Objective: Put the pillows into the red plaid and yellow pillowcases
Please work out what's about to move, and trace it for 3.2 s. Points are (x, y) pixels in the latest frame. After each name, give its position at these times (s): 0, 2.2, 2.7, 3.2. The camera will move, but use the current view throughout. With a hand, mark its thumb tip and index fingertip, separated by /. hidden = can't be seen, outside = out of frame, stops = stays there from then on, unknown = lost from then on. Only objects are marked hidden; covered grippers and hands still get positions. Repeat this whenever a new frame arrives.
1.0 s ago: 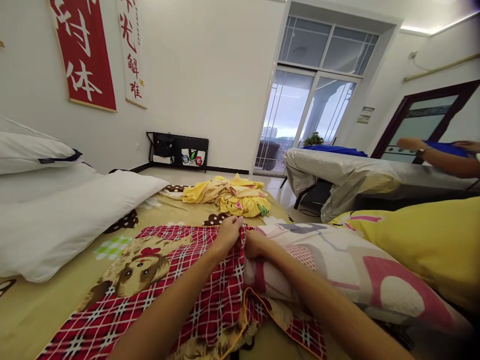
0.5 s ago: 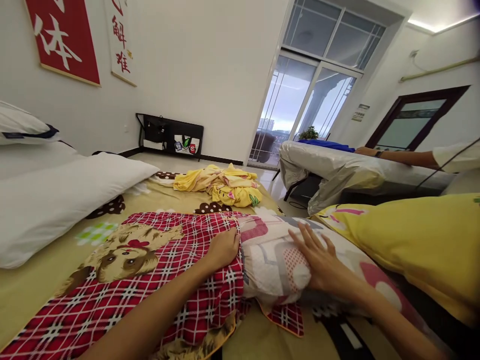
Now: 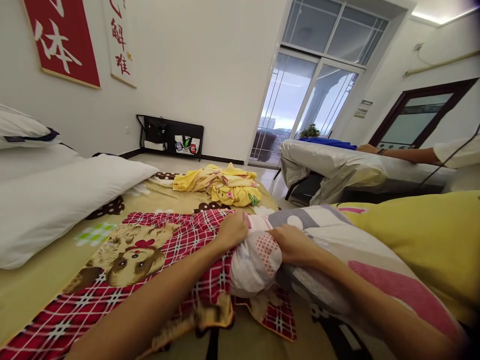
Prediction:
red plaid pillowcase with dog print: (169, 262) (148, 272) (155, 275) (147, 268)
pink, grey and white patterned pillow: (334, 262) (258, 263) (258, 273) (243, 269)
left hand: (245, 214)/(246, 221) (210, 220)/(201, 217) (218, 203)/(217, 210) (220, 250)/(208, 248)
right hand: (264, 252)/(267, 249) (233, 245)/(233, 237) (233, 245)/(223, 243) (229, 243)/(226, 225)

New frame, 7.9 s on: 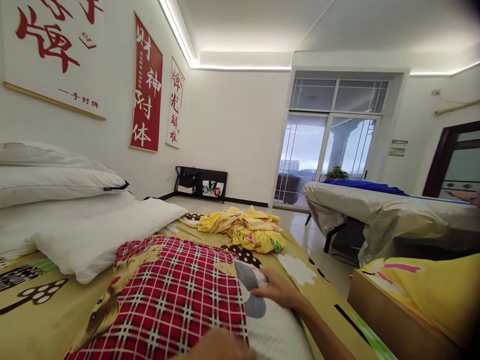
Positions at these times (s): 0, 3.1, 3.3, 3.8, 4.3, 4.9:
red plaid pillowcase with dog print: hidden (194, 234) (209, 227) (225, 243) (226, 255) (227, 263)
pink, grey and white patterned pillow: (255, 305) (223, 290) (209, 283) (213, 285) (224, 303) (220, 282)
right hand: (250, 288)/(251, 283) (244, 231)/(241, 232) (245, 246)/(242, 247) (248, 310)/(247, 299) (262, 348)/(258, 333) outside

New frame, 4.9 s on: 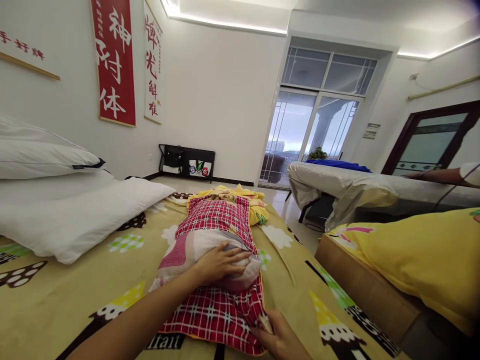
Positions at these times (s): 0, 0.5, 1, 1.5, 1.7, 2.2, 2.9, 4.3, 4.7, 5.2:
red plaid pillowcase with dog print: (216, 235) (216, 234) (223, 280) (217, 238) (217, 234) (212, 274) (220, 234) (220, 269) (218, 282) (217, 275)
pink, grey and white patterned pillow: (210, 252) (211, 257) (225, 242) (218, 265) (219, 265) (221, 247) (225, 254) (222, 261) (217, 260) (218, 260)
left hand: (233, 270)/(243, 269) (201, 277)/(220, 264) (216, 242)/(229, 236) (207, 287)/(208, 285) (182, 298)/(198, 286) (195, 249)/(208, 231) (230, 272)/(226, 264) (203, 292)/(204, 303) (176, 306)/(187, 303) (195, 306)/(193, 311)
right hand: (253, 327)/(250, 318) (287, 305)/(285, 293) (210, 311)/(207, 309) (209, 330)/(206, 322) (235, 310)/(224, 307) (250, 262)/(244, 260) (247, 266)/(237, 256) (265, 285)/(264, 290) (250, 279)/(256, 282) (215, 319)/(204, 303)

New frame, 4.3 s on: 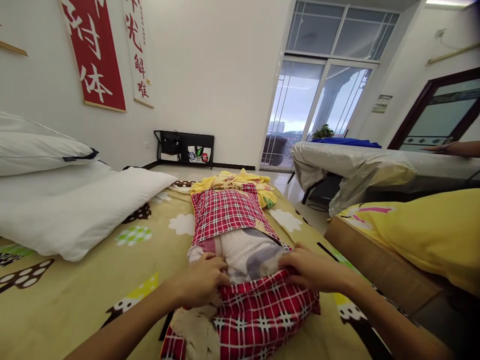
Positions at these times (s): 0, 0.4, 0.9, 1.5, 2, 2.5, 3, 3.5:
red plaid pillowcase with dog print: (236, 260) (236, 274) (236, 268) (232, 257) (233, 263) (239, 259) (235, 268) (270, 259)
pink, grey and white patterned pillow: (240, 253) (234, 253) (237, 253) (237, 253) (234, 256) (238, 243) (234, 254) (262, 259)
left hand: (223, 286)/(225, 296) (197, 304)/(208, 299) (218, 304)/(217, 311) (190, 266)/(182, 271) (208, 272)/(191, 274) (204, 242)/(194, 255) (166, 238)/(163, 253) (229, 298)/(234, 287)
right hand: (289, 277)/(289, 283) (271, 270)/(277, 273) (241, 316)/(227, 300) (261, 250)/(266, 254) (266, 260)/(273, 269) (283, 250)/(287, 259) (290, 237)/(283, 242) (259, 206)/(244, 185)

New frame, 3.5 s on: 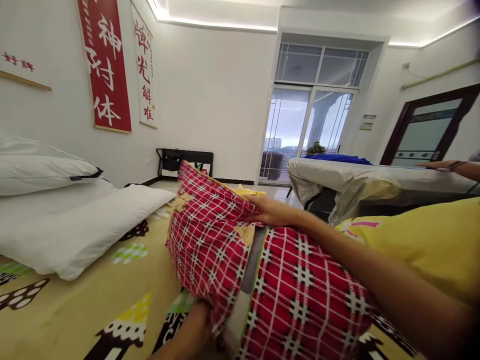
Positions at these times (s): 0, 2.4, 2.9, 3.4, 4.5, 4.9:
red plaid pillowcase with dog print: (259, 275) (193, 225) (217, 282) (214, 259) (220, 233) (207, 261)
right hand: (244, 223)/(232, 203) (335, 205)/(335, 220) (284, 237)/(290, 246) (315, 225)/(313, 232) (368, 153)/(367, 165) (309, 193)/(313, 198)

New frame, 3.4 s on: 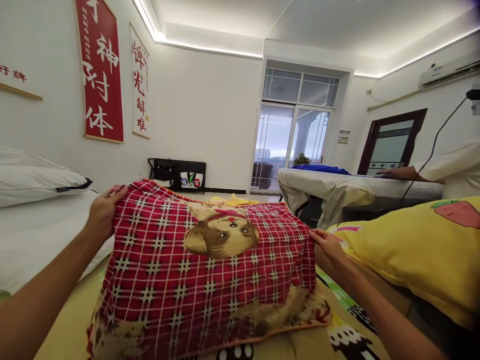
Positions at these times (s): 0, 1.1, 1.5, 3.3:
red plaid pillowcase with dog print: (214, 268) (223, 239) (207, 269) (210, 257)
left hand: (129, 192)/(129, 188) (79, 146)/(81, 150) (102, 175)/(96, 183) (90, 280)/(100, 271)
right hand: (305, 231)/(303, 238) (343, 167)/(343, 177) (298, 202)/(302, 206) unknown

